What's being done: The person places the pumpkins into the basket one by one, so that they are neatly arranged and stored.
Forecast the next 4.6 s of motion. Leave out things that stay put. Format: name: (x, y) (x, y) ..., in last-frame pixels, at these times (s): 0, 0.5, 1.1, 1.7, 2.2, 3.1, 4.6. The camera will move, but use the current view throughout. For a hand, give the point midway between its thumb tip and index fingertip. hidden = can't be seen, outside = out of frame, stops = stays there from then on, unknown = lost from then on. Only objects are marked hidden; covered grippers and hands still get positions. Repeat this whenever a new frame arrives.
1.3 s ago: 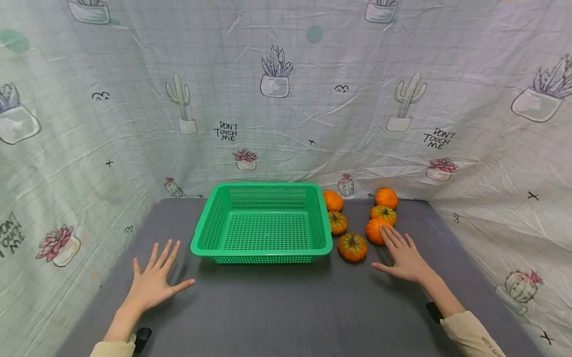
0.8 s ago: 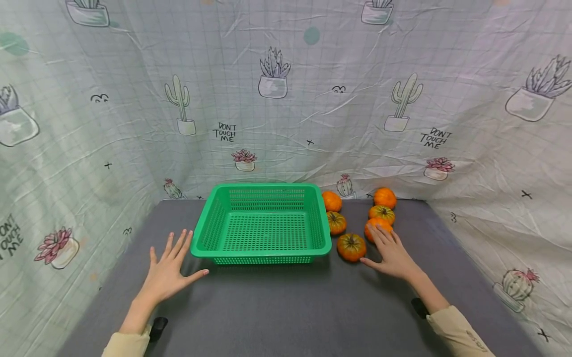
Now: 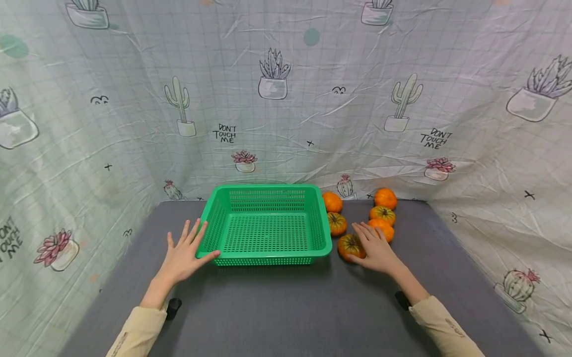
small orange-green pumpkin: (351, 248) (351, 248) (350, 247) (350, 247) (350, 239) (337, 215) (304, 201)
right hand: (349, 241) (347, 242) (346, 246) (345, 246) (346, 240) (333, 214) (297, 201)

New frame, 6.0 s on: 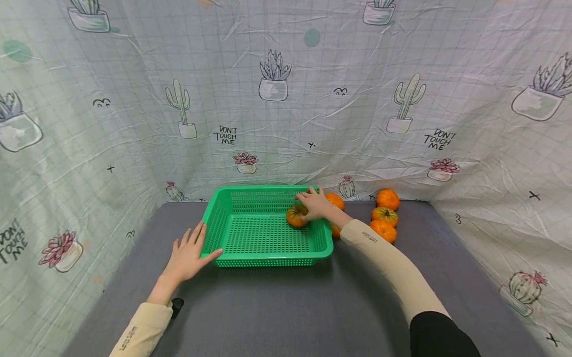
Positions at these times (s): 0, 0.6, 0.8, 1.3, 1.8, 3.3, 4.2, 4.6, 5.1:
right hand: (295, 209) (302, 207) (305, 208) (320, 211) (332, 213) (330, 222) (330, 224) (333, 225) (338, 224)

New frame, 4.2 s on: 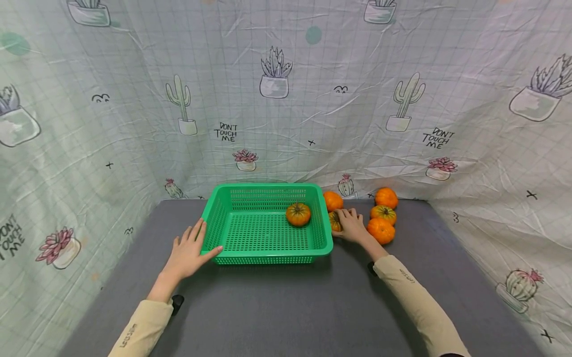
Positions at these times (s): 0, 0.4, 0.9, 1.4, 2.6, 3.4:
small orange-green pumpkin: (335, 222) (337, 222) (342, 222) (344, 218) (320, 214) (305, 221)
right hand: (329, 222) (333, 223) (337, 222) (340, 217) (313, 216) (298, 222)

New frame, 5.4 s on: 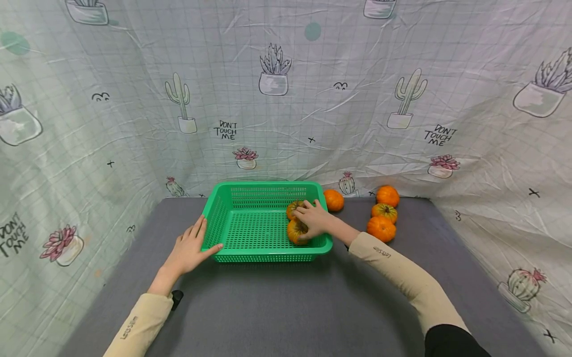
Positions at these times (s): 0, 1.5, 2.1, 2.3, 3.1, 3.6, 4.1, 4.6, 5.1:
right hand: (292, 227) (315, 222) (342, 225) (351, 225) (378, 223) (377, 224) (371, 226) (371, 229) (377, 229)

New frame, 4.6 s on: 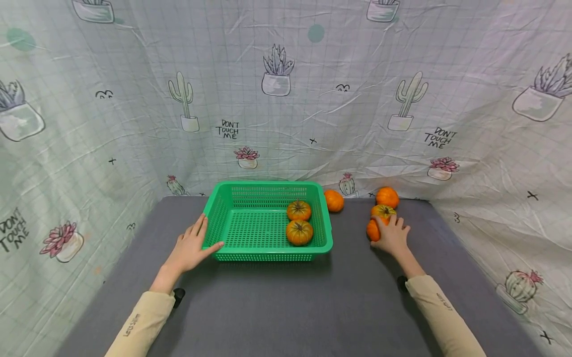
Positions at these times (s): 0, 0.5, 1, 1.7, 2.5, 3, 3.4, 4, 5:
small orange-green pumpkin: (378, 230) (381, 232) (384, 236) (385, 238) (379, 232) (370, 222) (358, 212) (333, 194) (286, 168)
right hand: (371, 230) (376, 230) (380, 232) (379, 235) (373, 232) (364, 222) (351, 212) (326, 193) (278, 167)

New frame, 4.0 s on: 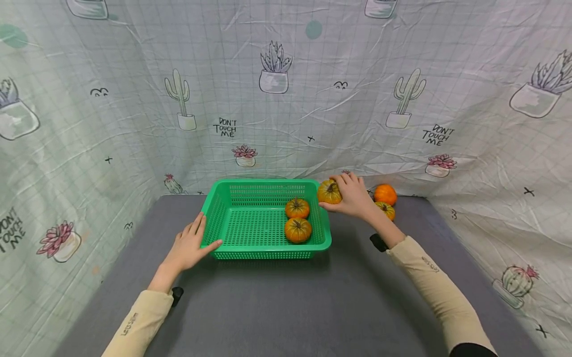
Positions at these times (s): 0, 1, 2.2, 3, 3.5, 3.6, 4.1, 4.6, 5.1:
small orange-green pumpkin: (331, 192) (284, 167) (274, 198) (273, 207) stops
right hand: (324, 192) (276, 165) (266, 197) (267, 200) (269, 200) (269, 199) (273, 182) (299, 175) (335, 193)

